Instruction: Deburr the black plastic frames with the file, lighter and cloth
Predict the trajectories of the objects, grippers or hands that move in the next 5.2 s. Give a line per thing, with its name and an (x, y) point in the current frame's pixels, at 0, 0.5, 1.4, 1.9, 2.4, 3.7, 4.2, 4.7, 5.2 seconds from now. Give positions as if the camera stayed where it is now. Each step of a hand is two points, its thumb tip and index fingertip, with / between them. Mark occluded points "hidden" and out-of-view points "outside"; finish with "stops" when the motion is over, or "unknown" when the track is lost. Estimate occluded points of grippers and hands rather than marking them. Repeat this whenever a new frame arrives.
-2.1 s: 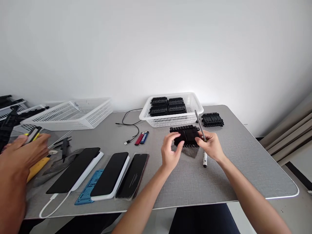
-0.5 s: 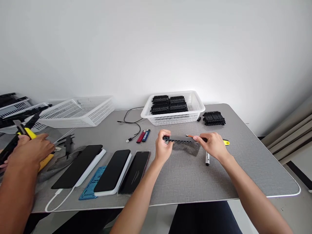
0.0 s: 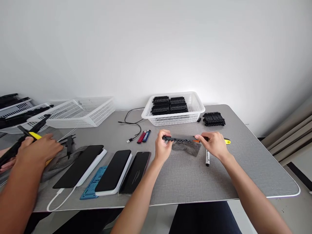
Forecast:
black plastic frame: (179, 140) (179, 141) (185, 133) (182, 135) (179, 136) (183, 137) (180, 133) (188, 135) (191, 133)
metal file with yellow and black handle: (202, 139) (201, 139) (209, 133) (199, 137) (205, 137) (204, 138) (209, 130) (212, 134) (216, 130)
left hand: (169, 141)/(168, 138) (171, 140)/(167, 138) (174, 137)/(166, 128) (178, 135)/(174, 129) (177, 136)/(173, 131) (178, 138)/(176, 134) (175, 137)/(174, 135) (184, 148)/(191, 147) (174, 135)/(185, 135)
right hand: (196, 136)/(203, 144) (195, 136)/(202, 145) (198, 135)/(199, 136) (192, 141)/(191, 138) (200, 133)/(210, 143) (197, 136)/(206, 143) (209, 126)/(212, 138) (198, 133)/(202, 134) (202, 130)/(208, 133)

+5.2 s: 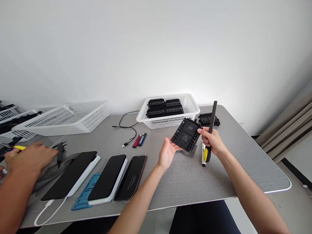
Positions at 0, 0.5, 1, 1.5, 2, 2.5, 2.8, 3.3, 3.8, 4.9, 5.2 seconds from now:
black plastic frame: (186, 135) (184, 140) (182, 151) (179, 142) (180, 142) (168, 137) (168, 138) (169, 137) (166, 136) (175, 140) (172, 138)
metal file with yellow and black handle: (211, 131) (208, 133) (201, 141) (200, 137) (195, 136) (200, 133) (196, 133) stops
grey abrasive cloth: (188, 151) (188, 151) (188, 151) (188, 151) (188, 151) (188, 151) (188, 151) (188, 151) (176, 147) (188, 145) (189, 141)
left hand: (169, 137)/(180, 137) (170, 135)/(173, 144) (168, 132)/(176, 137) (172, 136)/(174, 133) (174, 137)/(177, 135) (161, 135)/(163, 133) (161, 135)/(164, 135) (162, 135)/(164, 134) (157, 134)/(160, 133) (166, 133)/(180, 133) (160, 132)/(176, 130)
right hand: (197, 131)/(203, 134) (198, 131)/(197, 133) (189, 143)/(192, 145) (190, 134)/(191, 138) (191, 135)/(190, 138) (196, 133)/(195, 132) (190, 134)/(190, 134) (188, 132)/(187, 133) (175, 151)/(176, 147) (184, 131)/(185, 135) (188, 129)/(187, 129)

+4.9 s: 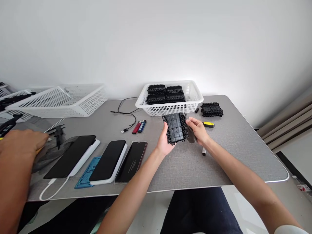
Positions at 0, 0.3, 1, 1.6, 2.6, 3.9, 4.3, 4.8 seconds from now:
black plastic frame: (175, 128) (173, 126) (177, 130) (164, 124) (165, 125) (180, 132) (175, 129) (171, 127)
grey abrasive cloth: (191, 133) (192, 129) (184, 119) (176, 129) (176, 129) (186, 123) (180, 128) (181, 137)
left hand: (166, 120)/(181, 121) (160, 120)/(177, 118) (164, 120)/(180, 118) (151, 118)/(167, 114) (153, 119)/(167, 115) (174, 123)/(182, 121) (169, 121)/(179, 121) (160, 119)/(173, 118)
right hand: (186, 120)/(187, 124) (190, 118)/(188, 118) (188, 122)/(182, 113) (182, 135)/(176, 128) (182, 136)/(175, 129) (189, 125)/(183, 119) (182, 134)/(180, 126) (183, 135)/(179, 136)

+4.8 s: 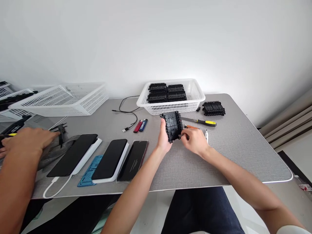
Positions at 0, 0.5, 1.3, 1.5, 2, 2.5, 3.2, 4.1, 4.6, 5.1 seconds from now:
black plastic frame: (172, 126) (181, 130) (176, 127) (182, 131) (181, 131) (171, 126) (180, 130) (182, 131) (177, 127) (176, 127)
grey abrasive cloth: (182, 136) (185, 119) (188, 123) (185, 121) (182, 122) (177, 137) (181, 123) (186, 122) (176, 132) (188, 126)
left hand: (161, 118)/(174, 116) (176, 124)/(184, 121) (166, 119)/(179, 117) (175, 123)/(185, 120) (174, 122)/(184, 121) (160, 118)/(175, 118) (171, 121)/(184, 120) (173, 122)/(185, 120) (165, 119)/(179, 119) (165, 119)/(180, 118)
right hand: (184, 134)/(180, 135) (188, 127)/(185, 117) (189, 125)/(184, 117) (190, 125)/(183, 118) (187, 131)/(181, 121) (180, 141)/(175, 140) (185, 131)/(179, 123) (188, 126)/(183, 117) (178, 140)/(172, 131) (188, 127)/(182, 122)

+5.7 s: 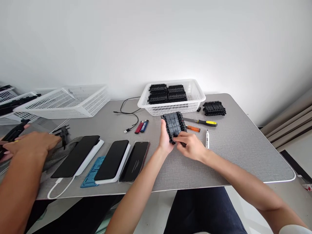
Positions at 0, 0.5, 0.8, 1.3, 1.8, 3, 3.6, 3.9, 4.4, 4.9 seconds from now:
black plastic frame: (174, 127) (181, 130) (185, 134) (173, 126) (182, 131) (178, 132) (171, 128) (165, 127) (173, 129) (176, 131)
grey abrasive cloth: (178, 141) (191, 122) (181, 122) (181, 144) (177, 128) (188, 122) (186, 130) (186, 132) (184, 127) (194, 120)
left hand: (163, 119)/(177, 118) (171, 121)/(184, 119) (179, 125)/(188, 121) (166, 119)/(177, 122) (176, 125)/(185, 123) (180, 125)/(177, 122) (172, 121)/(169, 120) (166, 119)/(163, 118) (175, 122)/(172, 121) (178, 124)/(176, 123)
right hand: (179, 143)/(170, 142) (192, 123)/(187, 116) (187, 128)/(179, 119) (180, 144)/(171, 143) (183, 135)/(172, 127) (193, 125)/(186, 120) (187, 133)/(179, 130) (188, 131)/(182, 132) (188, 131)/(180, 126) (195, 121)/(188, 115)

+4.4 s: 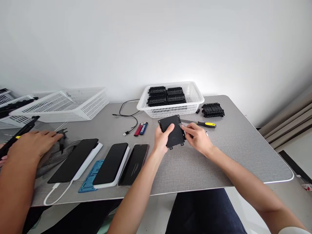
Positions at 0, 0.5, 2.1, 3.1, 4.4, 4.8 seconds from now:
black plastic frame: (172, 131) (175, 133) hidden (176, 134) (180, 128) (179, 129)
grey abrasive cloth: (183, 129) (193, 122) (179, 133) (175, 139) (190, 136) (189, 130)
right hand: (188, 133)/(179, 128) (194, 123)/(188, 117) (188, 135)/(179, 136) (185, 139)/(176, 141) (186, 128)/(180, 126) (187, 129)/(181, 129)

